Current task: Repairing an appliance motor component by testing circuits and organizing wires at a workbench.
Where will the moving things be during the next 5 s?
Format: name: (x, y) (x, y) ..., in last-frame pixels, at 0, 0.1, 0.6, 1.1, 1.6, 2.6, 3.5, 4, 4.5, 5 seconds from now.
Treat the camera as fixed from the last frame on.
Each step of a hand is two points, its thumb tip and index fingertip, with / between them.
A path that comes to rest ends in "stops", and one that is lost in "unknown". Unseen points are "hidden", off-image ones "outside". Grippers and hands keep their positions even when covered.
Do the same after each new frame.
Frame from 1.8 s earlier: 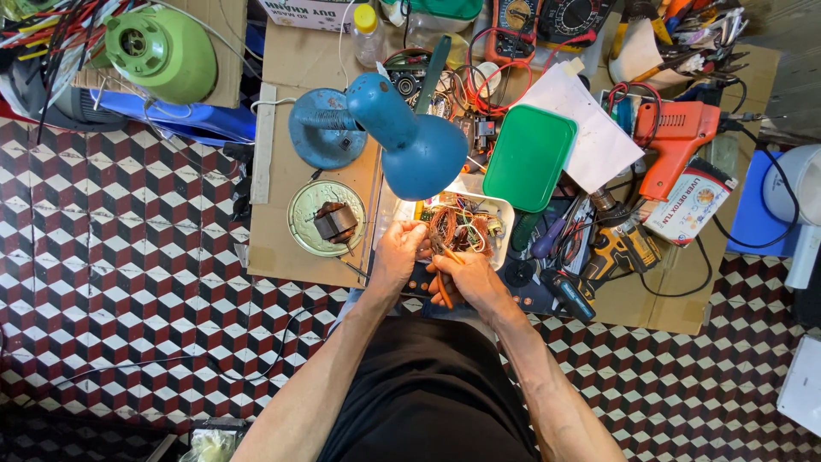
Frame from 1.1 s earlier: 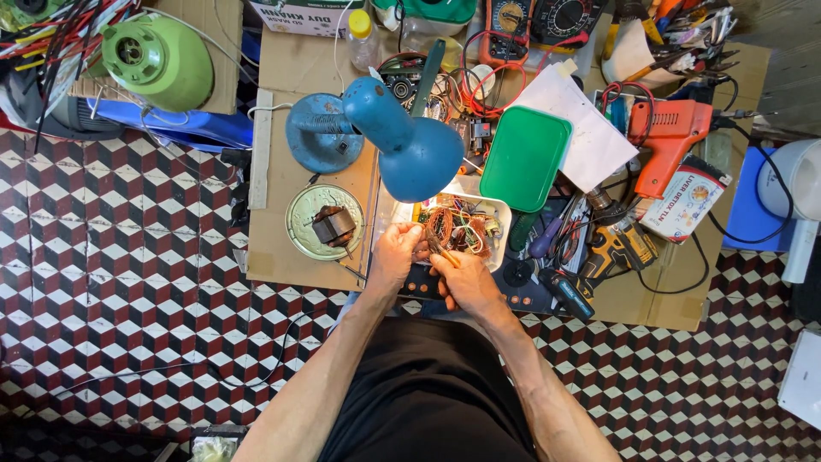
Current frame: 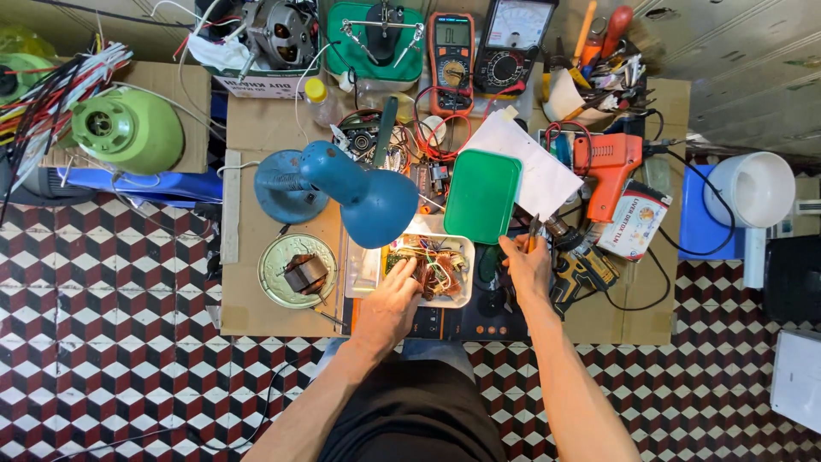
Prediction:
green plastic lid: (482, 196) (486, 194) (457, 260) (418, 281) (435, 301) (544, 246) (532, 221) (531, 217) (527, 213) (534, 219)
orange-handled pliers: (531, 239) (526, 231) (497, 301) (457, 310) (498, 317) (587, 288) (571, 254) stops
left hand: (417, 294)/(415, 287) (419, 291)/(417, 284) (385, 275)/(385, 270) (375, 277)/(375, 272) (381, 294)/(382, 290) (417, 286)/(415, 279) (453, 295)/(447, 278) (444, 271)/(440, 260) (455, 282)/(448, 274) (478, 298)/(473, 293)
right hand: (502, 238)/(515, 241) (500, 229)/(514, 231) (491, 299)/(500, 287) (452, 316)/(458, 301) (486, 318)/(486, 317) (581, 281)/(581, 286) (567, 247)/(566, 250) (566, 245)/(564, 248) (562, 242)/(561, 245) (570, 249)/(569, 250)

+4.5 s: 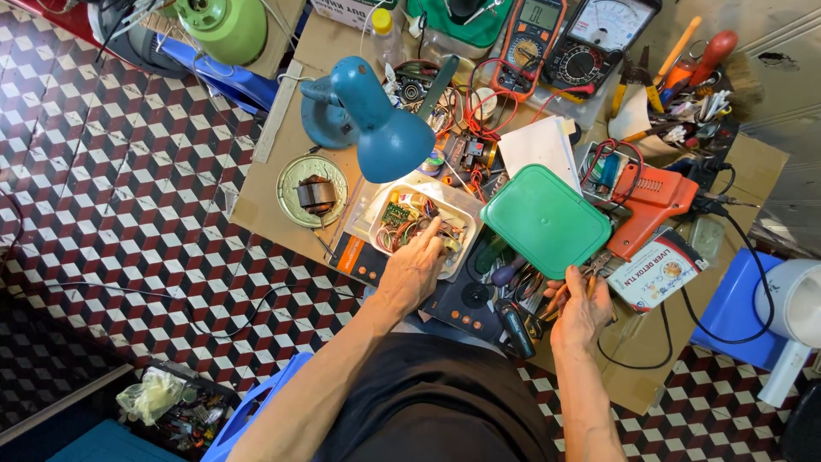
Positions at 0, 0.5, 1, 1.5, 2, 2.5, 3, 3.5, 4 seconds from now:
green plastic lid: (545, 222) (550, 231) (550, 225) (440, 236) (478, 256) (477, 228) (473, 241) (493, 247) (504, 252)
orange-handled pliers: (577, 282) (580, 289) (584, 276) (491, 270) (509, 310) (500, 286) (493, 303) (510, 311) (512, 321)
small loop of pale wires: hidden hidden hidden hidden hidden hidden (398, 233) (397, 222) (385, 215)
left hand: (442, 261)/(438, 250) (455, 282)/(451, 275) (436, 213)/(433, 214) (338, 231)/(339, 230) (335, 227)/(335, 227) (355, 250)/(351, 241) (367, 251)/(364, 245) (392, 207)/(394, 208) (364, 196)/(368, 197)
right hand: (573, 268)/(572, 271) (579, 278)/(578, 280) (577, 265)/(578, 269) (480, 267)/(481, 268) (500, 302)/(501, 302) (493, 279)/(495, 280) (485, 295)/(484, 298) (503, 304)/(503, 306) (512, 308)/(511, 311)

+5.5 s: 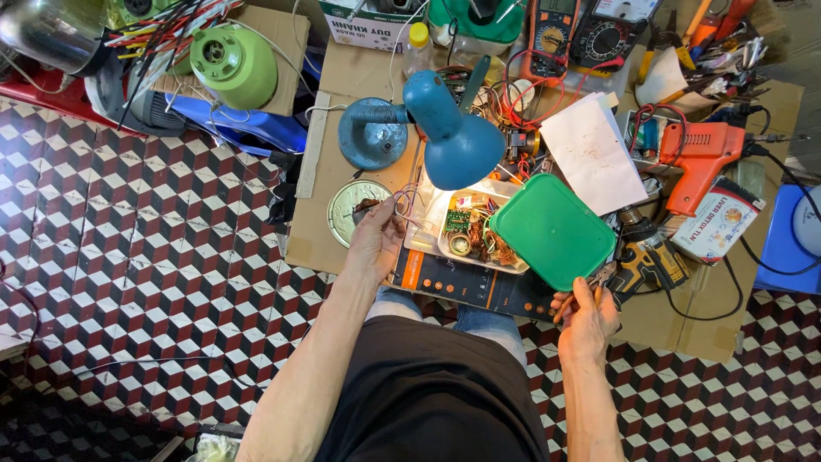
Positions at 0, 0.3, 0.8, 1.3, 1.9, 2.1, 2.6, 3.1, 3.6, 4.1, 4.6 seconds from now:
green plastic lid: (552, 232) (546, 234) (541, 237) (483, 239) (491, 229) (490, 229) (495, 226) (496, 218) (491, 226) stops
orange-handled pliers: (588, 290) (587, 287) (587, 287) (541, 267) (542, 265) (540, 265) (559, 212) (557, 204) (578, 212) (580, 227) (580, 227)
small loop of pale wires: (408, 205) (410, 190) (414, 170) stops
short thin wire piece: hidden hidden hidden hidden hidden hidden hidden hidden (469, 223) (494, 241) (514, 215)
left hand: (388, 200)/(388, 203) (396, 189)/(395, 193) (402, 222)/(403, 224) (441, 224)/(436, 224) (445, 220)/(439, 220) (445, 219)/(438, 220) (448, 219)/(444, 219) (448, 215)/(442, 216) (468, 224)/(461, 226) (495, 248)/(488, 248) (437, 275)/(431, 274)
right hand: (581, 279)/(580, 282) (578, 280)/(574, 283) (579, 281)/(577, 284) (527, 267)/(527, 271) (532, 256)/(530, 263) (530, 256)/(529, 263) (547, 202)/(549, 220) (535, 200)/(539, 217) (569, 214)/(587, 208) (503, 234)/(495, 239) (525, 210)/(518, 218)

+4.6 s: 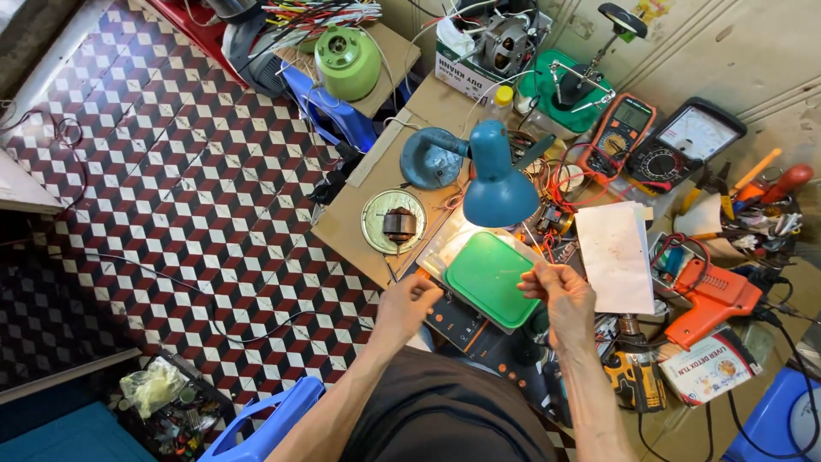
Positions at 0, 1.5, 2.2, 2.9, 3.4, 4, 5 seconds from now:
copper-wound motor rotor: (399, 225) (498, 257) (504, 264) (497, 267) (486, 264) (433, 283) (508, 275)
folded white paper: (614, 257) (614, 257) (614, 257) (614, 257) (608, 244) (523, 293) (520, 290)
left hand: (437, 290)/(431, 287) (515, 273)/(484, 243) (527, 283)/(496, 248) (519, 285)/(489, 247) (516, 279)/(485, 255) (459, 294)/(427, 276) (531, 288)/(491, 259)
right hand: (540, 266)/(531, 271) (577, 308)/(567, 311) (568, 288)/(559, 293) (623, 272)/(623, 275) (626, 261)/(630, 264) (550, 298)/(550, 299) (573, 270)/(562, 269)

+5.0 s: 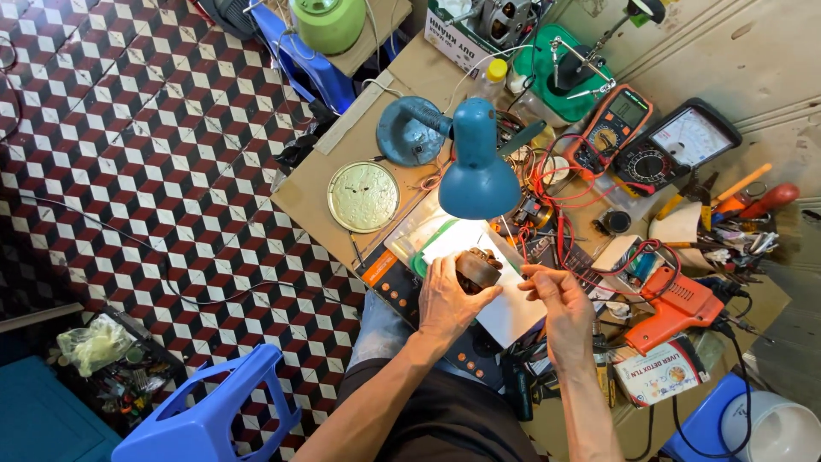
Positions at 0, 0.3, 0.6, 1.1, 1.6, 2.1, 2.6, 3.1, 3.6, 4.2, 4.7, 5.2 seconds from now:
green utility knife: (527, 300) (527, 300) (527, 300) (527, 300) (527, 300) (527, 300) (527, 300) (527, 300) (527, 300) (527, 300) (583, 295) (587, 299)
short thin wire piece: hidden hidden hidden hidden hidden hidden hidden (476, 289) (478, 295) (471, 267) (456, 247) (466, 232)
left hand: (497, 289)/(459, 253) (441, 264)/(429, 238) (436, 272)/(427, 229) (434, 266)/(426, 244) (436, 255)/(440, 250) (441, 243)/(442, 239) (377, 199)/(367, 198) (463, 290)/(472, 275) (476, 274)/(477, 280) (469, 264)/(464, 267) (452, 248)/(456, 244) (465, 234)/(463, 231)
right hand: (542, 273)/(532, 271) (482, 276)/(475, 279) (477, 270)/(468, 267) (476, 269)/(468, 266) (482, 273)/(473, 270) (482, 274)/(472, 271) (483, 277)/(473, 275) (494, 292)/(484, 291) (490, 309)/(477, 310) (555, 315)/(565, 322) (561, 301)/(570, 312) (575, 302)/(591, 299)

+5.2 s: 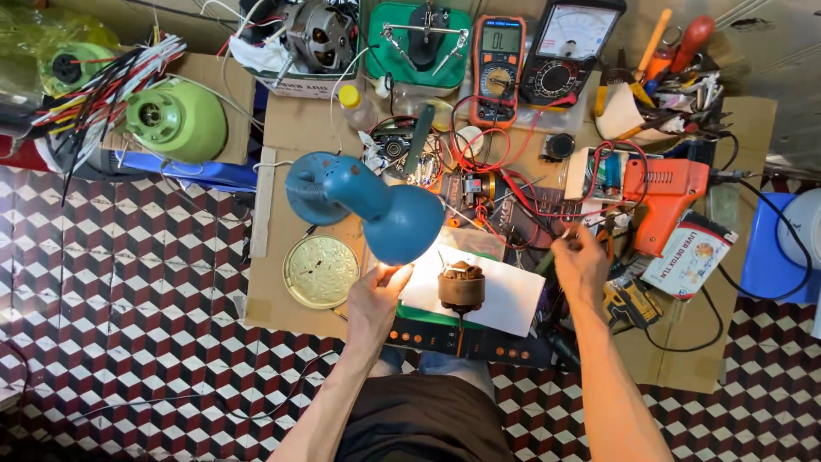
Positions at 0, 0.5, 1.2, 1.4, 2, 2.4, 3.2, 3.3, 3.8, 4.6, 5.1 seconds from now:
green utility knife: (552, 254) (441, 353) (418, 338) (417, 336) (413, 336) (416, 338) (417, 339) (417, 338) (420, 338) stops
left hand: (407, 272)/(407, 267) (395, 275)/(397, 268) (392, 273)/(395, 271) (392, 272)/(395, 271) (389, 271)/(390, 271) (387, 271)/(391, 268) (389, 267)/(393, 272) (390, 268)/(394, 274) (392, 269)/(399, 271) stops
right hand: (556, 241)/(569, 226) (428, 309)/(409, 314) (413, 285)/(396, 265) (413, 283)/(398, 265) (404, 288)/(394, 267) (412, 286)/(395, 268) (410, 292)/(396, 271) (408, 292)/(396, 271) (419, 289)/(401, 274) stops

